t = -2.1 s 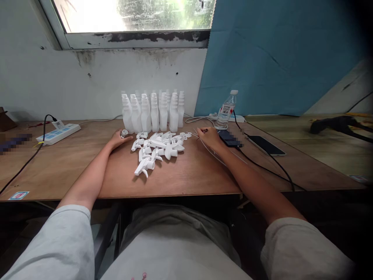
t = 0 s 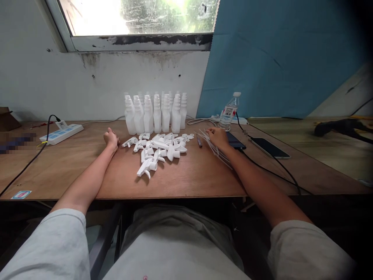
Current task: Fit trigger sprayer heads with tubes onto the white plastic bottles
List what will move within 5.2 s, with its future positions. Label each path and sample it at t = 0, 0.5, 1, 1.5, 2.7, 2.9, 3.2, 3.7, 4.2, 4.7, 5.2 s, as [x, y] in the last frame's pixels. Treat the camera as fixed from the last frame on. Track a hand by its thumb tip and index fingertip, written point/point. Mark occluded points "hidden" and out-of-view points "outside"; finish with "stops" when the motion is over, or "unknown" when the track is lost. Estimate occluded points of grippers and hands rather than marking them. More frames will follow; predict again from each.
white trigger sprayer head: [129, 142] [131, 141] [128, 132] [178, 168] [185, 170] stops
left hand: [110, 124]/[116, 130] [132, 143]/[136, 136] [131, 135]/[129, 128] [185, 171]/[183, 161] [193, 171]/[185, 160] [193, 171]/[184, 160] [192, 171]/[182, 165] [188, 168]/[184, 168] [188, 170]/[184, 164] [188, 169]/[186, 164] [188, 170]/[187, 163]
right hand: [207, 131]/[206, 131] [206, 131]/[204, 132] [203, 135]/[201, 136] [192, 142]/[188, 139] [188, 163]/[188, 160] [187, 162]/[186, 162] [188, 163]/[186, 162] [188, 166]/[187, 168] [195, 152]/[190, 153] [217, 142]/[219, 143] [208, 127]/[212, 129]

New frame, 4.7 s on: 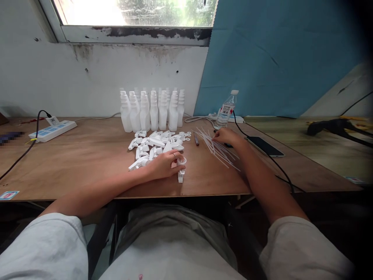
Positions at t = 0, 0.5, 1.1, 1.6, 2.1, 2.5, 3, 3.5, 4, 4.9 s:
thin white dip tube: hidden [214, 113] [189, 118] [191, 120] [191, 121] [186, 128] [184, 124] [188, 122] [184, 125] [181, 123]
right hand: [213, 140]/[216, 141] [205, 125]/[209, 127] [184, 150]/[186, 149] [182, 156]/[184, 158] [182, 157]/[184, 160] [180, 159]/[182, 162] [182, 152]/[185, 157] [179, 156]/[184, 158] [179, 158]/[184, 159] [179, 160]/[185, 161]

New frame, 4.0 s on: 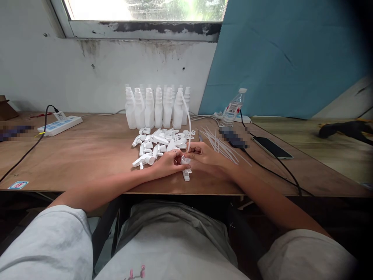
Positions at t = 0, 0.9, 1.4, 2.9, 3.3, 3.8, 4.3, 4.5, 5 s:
white trigger sprayer head: [186, 169] [186, 168] [186, 168] [218, 64] [218, 45] [208, 56] [193, 66] [190, 69] [215, 55]
thin white dip tube: [189, 123] [187, 121] [188, 123] [180, 76] [174, 72] [167, 82] [158, 90] [156, 93] [170, 83]
white plastic bottle: [131, 110] [131, 110] [131, 110] [131, 110] [130, 108] [128, 114] [127, 114] [128, 114] [139, 102]
left hand: [191, 168]/[183, 162] [192, 168]/[183, 162] [190, 168]/[183, 162] [131, 114]/[121, 104] [128, 123]/[125, 118] [127, 124]/[122, 116] [124, 122]/[119, 113] [125, 121]/[120, 113] [134, 115]/[126, 103]
right hand: [183, 156]/[188, 157] [183, 158]/[188, 159] [188, 153]/[189, 159] [203, 76]/[206, 67] [199, 63]/[206, 58] [193, 71]/[198, 64] [182, 80]/[183, 73] [180, 83]/[181, 78] [194, 75]/[201, 61]

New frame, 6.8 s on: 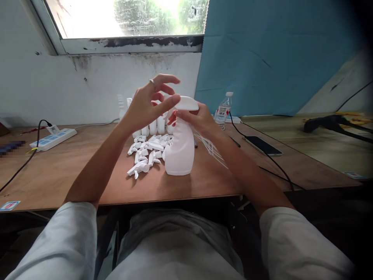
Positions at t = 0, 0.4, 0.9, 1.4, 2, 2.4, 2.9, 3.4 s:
left hand: [178, 101]/[178, 92] [182, 103]/[177, 105] [181, 102]/[174, 106] [182, 103]/[172, 107] [181, 105]/[171, 107] [181, 105]/[171, 108] [181, 106]/[171, 108] [181, 104]/[176, 103]
right hand: [176, 113]/[176, 113] [187, 118]/[178, 120] [180, 122]/[178, 119] [181, 121]/[177, 122] [181, 122]/[177, 125] [180, 123]/[177, 127] [187, 120]/[177, 125] [187, 117]/[177, 123]

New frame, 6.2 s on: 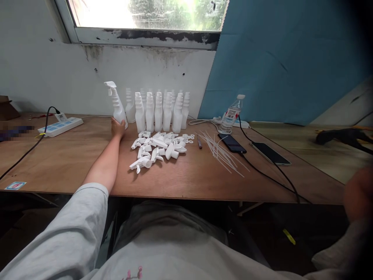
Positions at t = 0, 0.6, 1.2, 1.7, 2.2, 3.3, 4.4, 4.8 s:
white trigger sprayer head: hidden hidden hidden [153, 140] [157, 138] [177, 163] stops
left hand: [123, 121]/[115, 119] [125, 125]/[116, 122] [133, 126]/[132, 123] [158, 142]/[159, 139] [160, 141]/[159, 132] [174, 167]/[174, 155] [173, 166]/[174, 163] [173, 165]/[173, 163]

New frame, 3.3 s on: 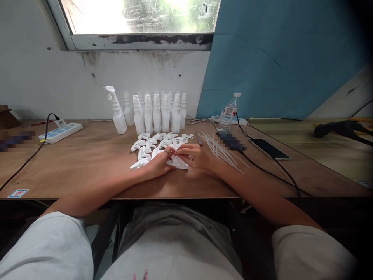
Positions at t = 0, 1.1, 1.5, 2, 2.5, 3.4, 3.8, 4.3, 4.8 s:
thin white dip tube: hidden hidden hidden hidden hidden [220, 113] [188, 139] [201, 124] [200, 125]
left hand: [175, 167]/[174, 155] [174, 166]/[175, 163] [174, 165]/[174, 163] [174, 166]/[175, 161] [174, 168]/[177, 159] [176, 169]/[179, 155] [176, 169]/[181, 158] stops
right hand: [180, 156]/[175, 158] [178, 161]/[178, 162] [178, 161]/[178, 163] [177, 161]/[173, 158] [198, 137]/[196, 134] [211, 120]/[211, 120] [189, 144]/[191, 143] [190, 138]/[190, 136] [189, 140]/[187, 139]

